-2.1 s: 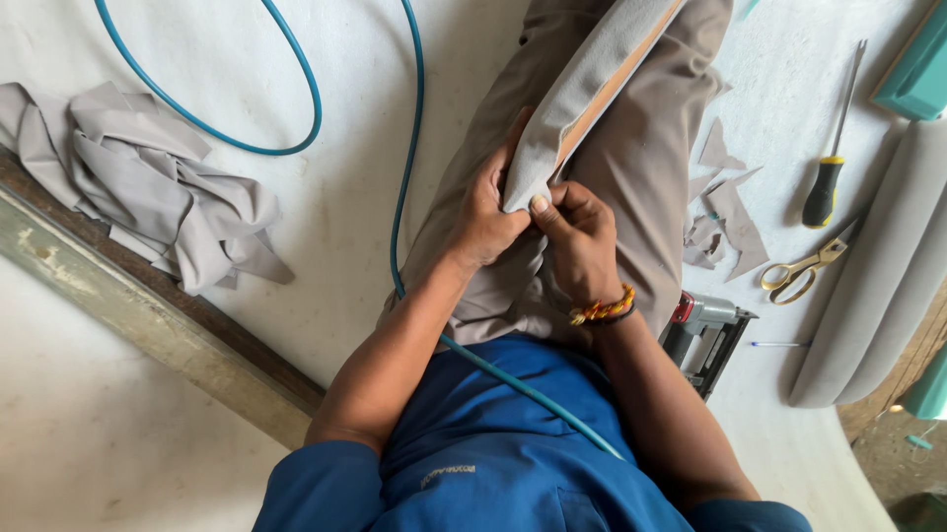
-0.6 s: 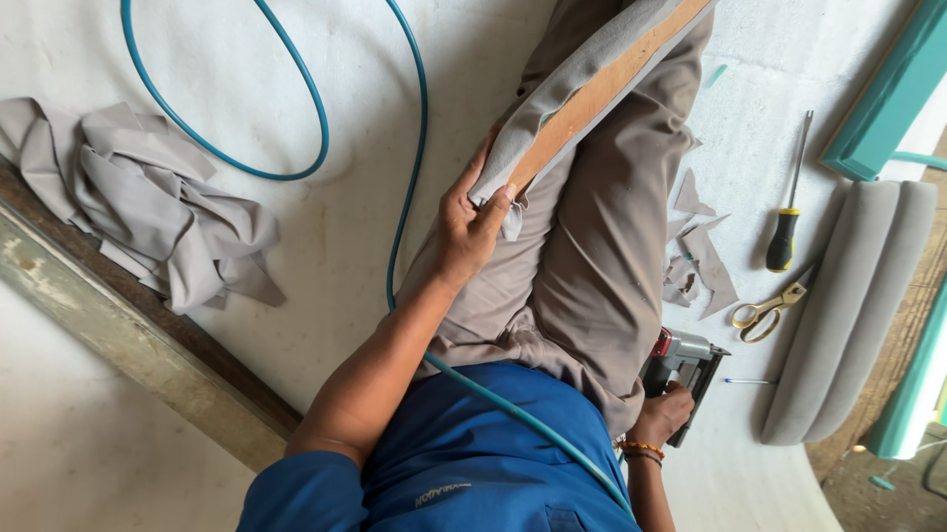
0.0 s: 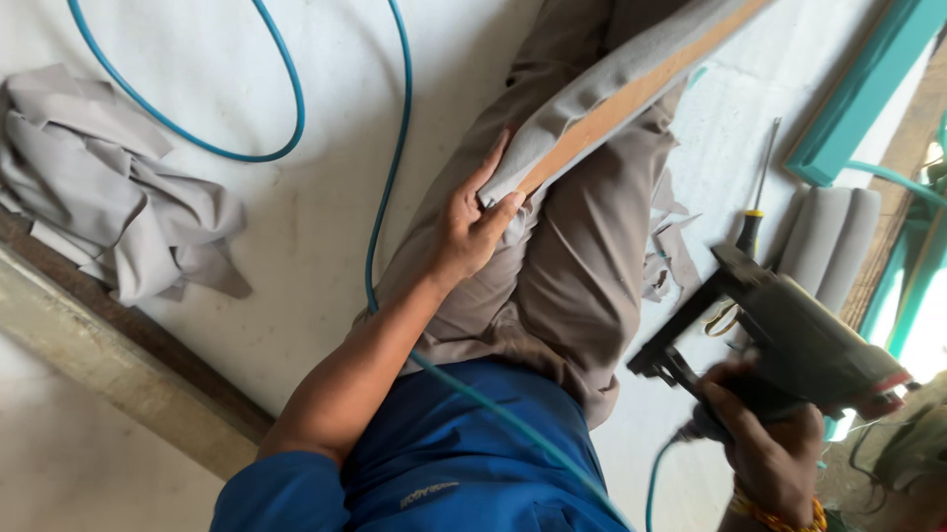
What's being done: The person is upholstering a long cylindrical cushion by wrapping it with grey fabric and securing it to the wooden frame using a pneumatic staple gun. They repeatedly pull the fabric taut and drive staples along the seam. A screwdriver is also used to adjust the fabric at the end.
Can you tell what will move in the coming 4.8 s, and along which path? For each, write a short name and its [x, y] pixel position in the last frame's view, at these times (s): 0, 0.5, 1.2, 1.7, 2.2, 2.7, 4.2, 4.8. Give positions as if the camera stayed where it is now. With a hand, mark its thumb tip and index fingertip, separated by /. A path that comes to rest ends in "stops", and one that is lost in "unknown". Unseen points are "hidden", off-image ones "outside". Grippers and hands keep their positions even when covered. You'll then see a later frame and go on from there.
long wooden panel wrapped in grey fabric: [633, 86] [686, 94] [688, 94] [692, 96] [696, 96] [670, 85] [676, 172] [543, 175]
grey and red pneumatic staple gun: [777, 343] [601, 287] [586, 290] [605, 287] [601, 288] [760, 286] [659, 330] [659, 330]
left hand: [518, 195]/[509, 130] [514, 233]/[533, 151] [525, 223]/[536, 155] [528, 219]/[533, 152] [522, 227]/[534, 154] [530, 233]/[525, 164] [596, 243]/[624, 185] [484, 185]/[491, 200]
right hand: [720, 400]/[735, 381] [582, 343]/[590, 331] [572, 344]/[583, 339] [581, 345]/[584, 344] [574, 341]/[577, 340] [698, 332]/[746, 314] outside [677, 10]/[678, 6]

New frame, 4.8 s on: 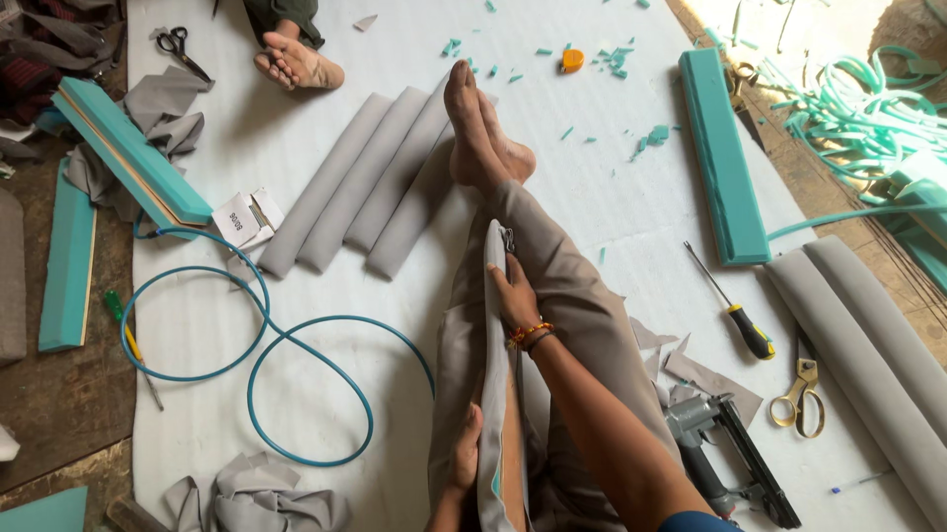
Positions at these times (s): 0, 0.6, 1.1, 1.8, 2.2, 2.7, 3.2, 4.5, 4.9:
long wooden panel wrapped in grey fabric: [500, 381] [492, 405] [477, 376] [466, 361] [464, 361] [463, 358] [485, 369] stops
grey and red pneumatic staple gun: [722, 443] [722, 443] [722, 443] [722, 443] [722, 443] [722, 443] [700, 466] [523, 400] [535, 402]
left hand: [471, 412]/[487, 417] [463, 440]/[495, 433] [451, 445]/[479, 429] [446, 420]/[456, 391] [470, 428]/[459, 389] [482, 439]/[470, 382] [475, 443]/[476, 382] [474, 453]/[486, 396] [473, 456]/[488, 402]
right hand: [491, 267]/[507, 255] [479, 312]/[489, 297] [463, 344]/[466, 321] [461, 337]/[457, 312] [466, 345]/[458, 316] [460, 337]/[454, 316] [666, 490]/[693, 477] [558, 424]/[542, 400] [569, 430]/[554, 399]

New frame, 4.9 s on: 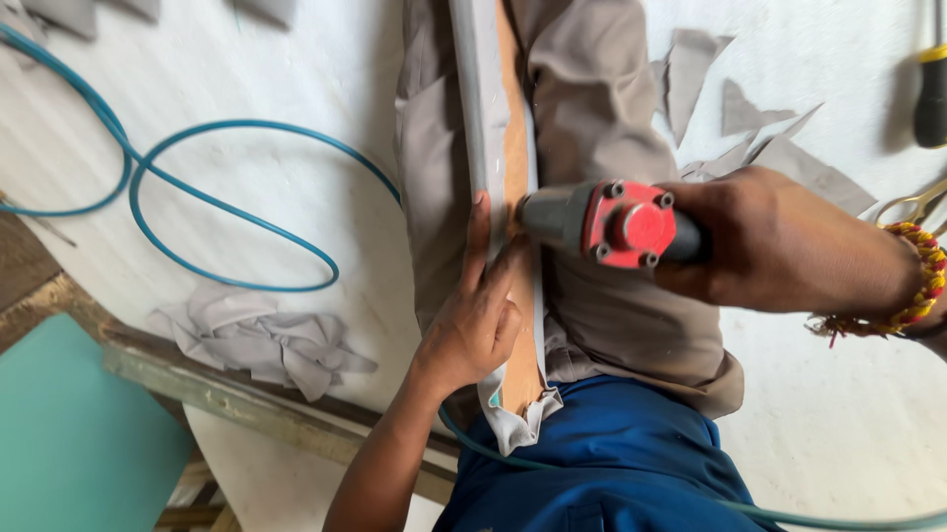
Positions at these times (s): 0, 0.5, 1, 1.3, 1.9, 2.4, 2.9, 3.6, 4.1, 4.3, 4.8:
long wooden panel wrapped in grey fabric: [502, 160] [501, 162] [486, 162] [492, 138] [474, 166] [480, 164] [495, 149] [497, 150] [503, 146] [498, 147] [491, 145]
grey and red pneumatic staple gun: [604, 225] [592, 300] [850, 96] [788, 107] [746, 155] [746, 155] [774, 126] [621, 287] [620, 266] [685, 270] [587, 340]
left hand: [503, 297]/[522, 223] [509, 286]/[474, 202] [498, 293]/[460, 217] [458, 312]/[487, 253] [446, 325]/[459, 250] [513, 332]/[482, 265] [522, 324]/[509, 250] [524, 318]/[518, 252] [520, 318]/[525, 253] [520, 310]/[488, 243] [532, 310]/[472, 251]
right hand: [660, 284]/[636, 216] [661, 341]/[620, 281] [829, 202]/[917, 133] [749, 159]/[781, 136] [523, 354]/[495, 259] [528, 338]/[495, 256] [720, 183]/[777, 163] [702, 326]/[657, 274] [682, 308]/[647, 250] [715, 338]/[685, 284] [651, 376]/[606, 307]

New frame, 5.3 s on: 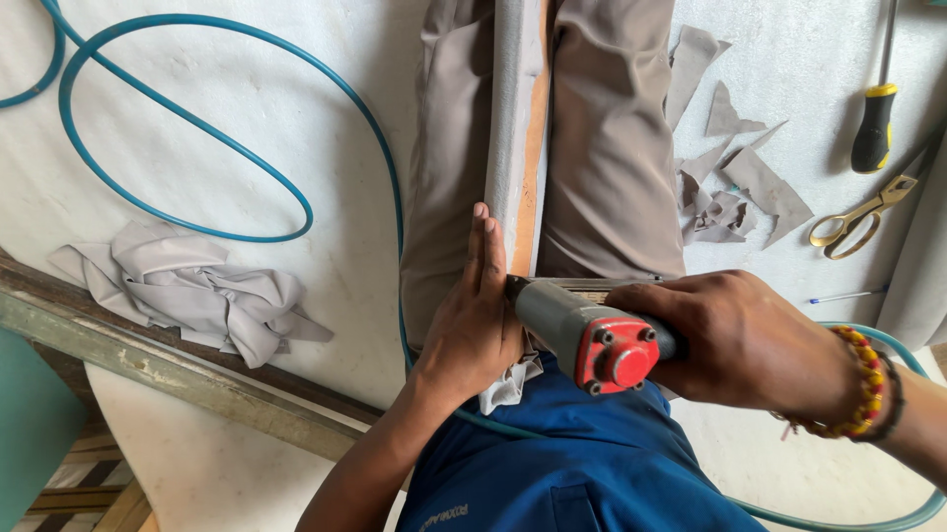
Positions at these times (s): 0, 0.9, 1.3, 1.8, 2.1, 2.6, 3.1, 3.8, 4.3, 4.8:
long wooden panel wrapped in grey fabric: [519, 126] [515, 97] [494, 83] [493, 110] [504, 122] [519, 113] [510, 96] [501, 106] [538, 60] [560, 46]
grey and red pneumatic staple gun: [589, 334] [775, 158] [760, 173] [760, 173] [760, 173] [760, 173] [760, 173] [772, 136] [873, 213] [618, 279]
left hand: [530, 298]/[477, 217] [544, 421]/[470, 254] [544, 360]/[453, 254] [417, 374]/[456, 225] [426, 354]/[455, 213] [504, 316]/[475, 225] [509, 302]/[487, 230] [515, 284]/[493, 223] [536, 277]/[524, 222] [546, 276]/[547, 235]
right hand: [640, 363]/[603, 294] [732, 201]/[753, 181] [573, 279]/[554, 276] [507, 337]/[531, 191] [506, 327]/[531, 190] [506, 320]/[526, 197] [507, 312]/[524, 198] [713, 191]/[762, 176] [849, 283]/[883, 227] [671, 315]/[646, 256]

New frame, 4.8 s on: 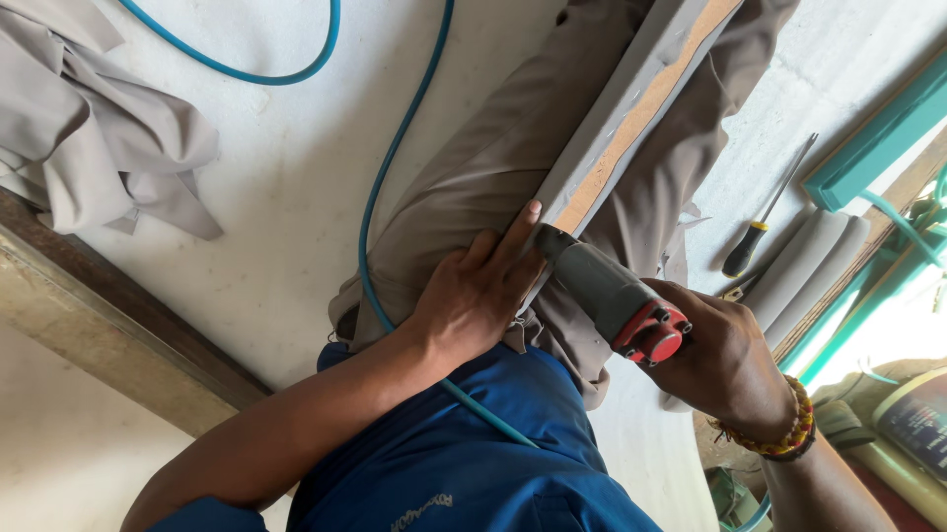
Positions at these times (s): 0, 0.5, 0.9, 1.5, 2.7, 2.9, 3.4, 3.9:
long wooden panel wrapped in grey fabric: [636, 103] [647, 101] [649, 94] [651, 93] [618, 44] [619, 54] [666, 61] [636, 41]
grey and red pneumatic staple gun: [614, 299] [626, 291] [631, 301] [611, 306] [640, 296] stops
left hand: [523, 284]/[541, 247] [517, 277]/[551, 237] [526, 273]/[555, 232] [526, 278]/[561, 231] [511, 296]/[526, 227] [522, 299]/[523, 218] [587, 301]/[601, 184] [606, 264]/[585, 127]
right hand: [636, 341]/[633, 288] [646, 340]/[648, 294] [647, 355]/[653, 314] [638, 356]/[641, 308] [601, 94]/[593, 63] [611, 71]/[618, 31] [699, 38]/[631, 1] [659, 17]/outside

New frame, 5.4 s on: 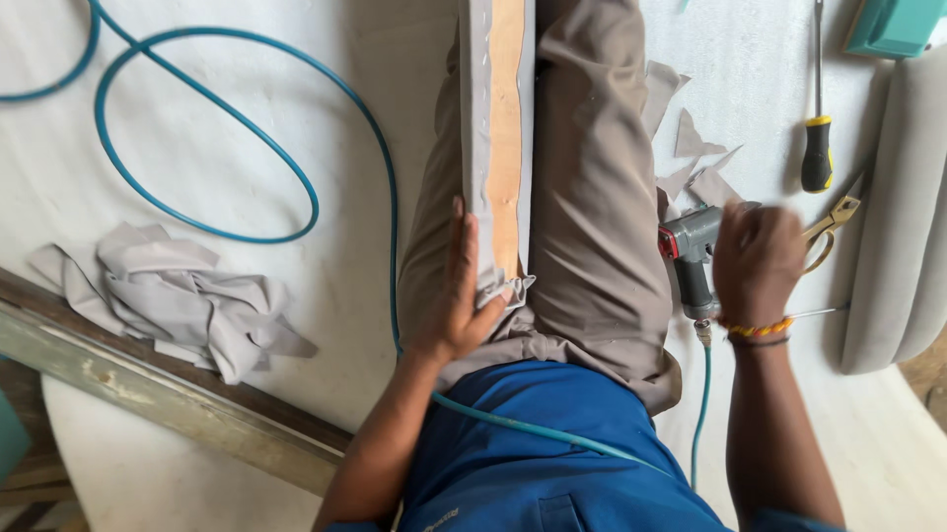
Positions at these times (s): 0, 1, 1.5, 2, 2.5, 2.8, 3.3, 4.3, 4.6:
long wooden panel wrapped in grey fabric: [500, 96] [499, 102] [497, 100] [503, 98] [488, 69] [488, 61] [501, 71] [510, 87] [508, 82]
grey and red pneumatic staple gun: [695, 248] [578, 240] [564, 242] [679, 220] [742, 235] [704, 257] stops
left hand: [507, 287]/[470, 215] [488, 273]/[459, 191] [492, 271]/[461, 188] [488, 278]/[460, 194] [507, 259]/[426, 184] [516, 255]/[461, 191] [522, 270]/[462, 197] [511, 274]/[467, 193] [505, 261]/[469, 201]
right hand: [727, 206]/[749, 221] [624, 294]/[625, 261] [601, 285]/[606, 255] [683, 269]/[700, 225] [720, 246]/[746, 229] [568, 230]/[566, 232] [505, 258]/[518, 272] [503, 250]/[523, 264] [504, 251]/[511, 257]

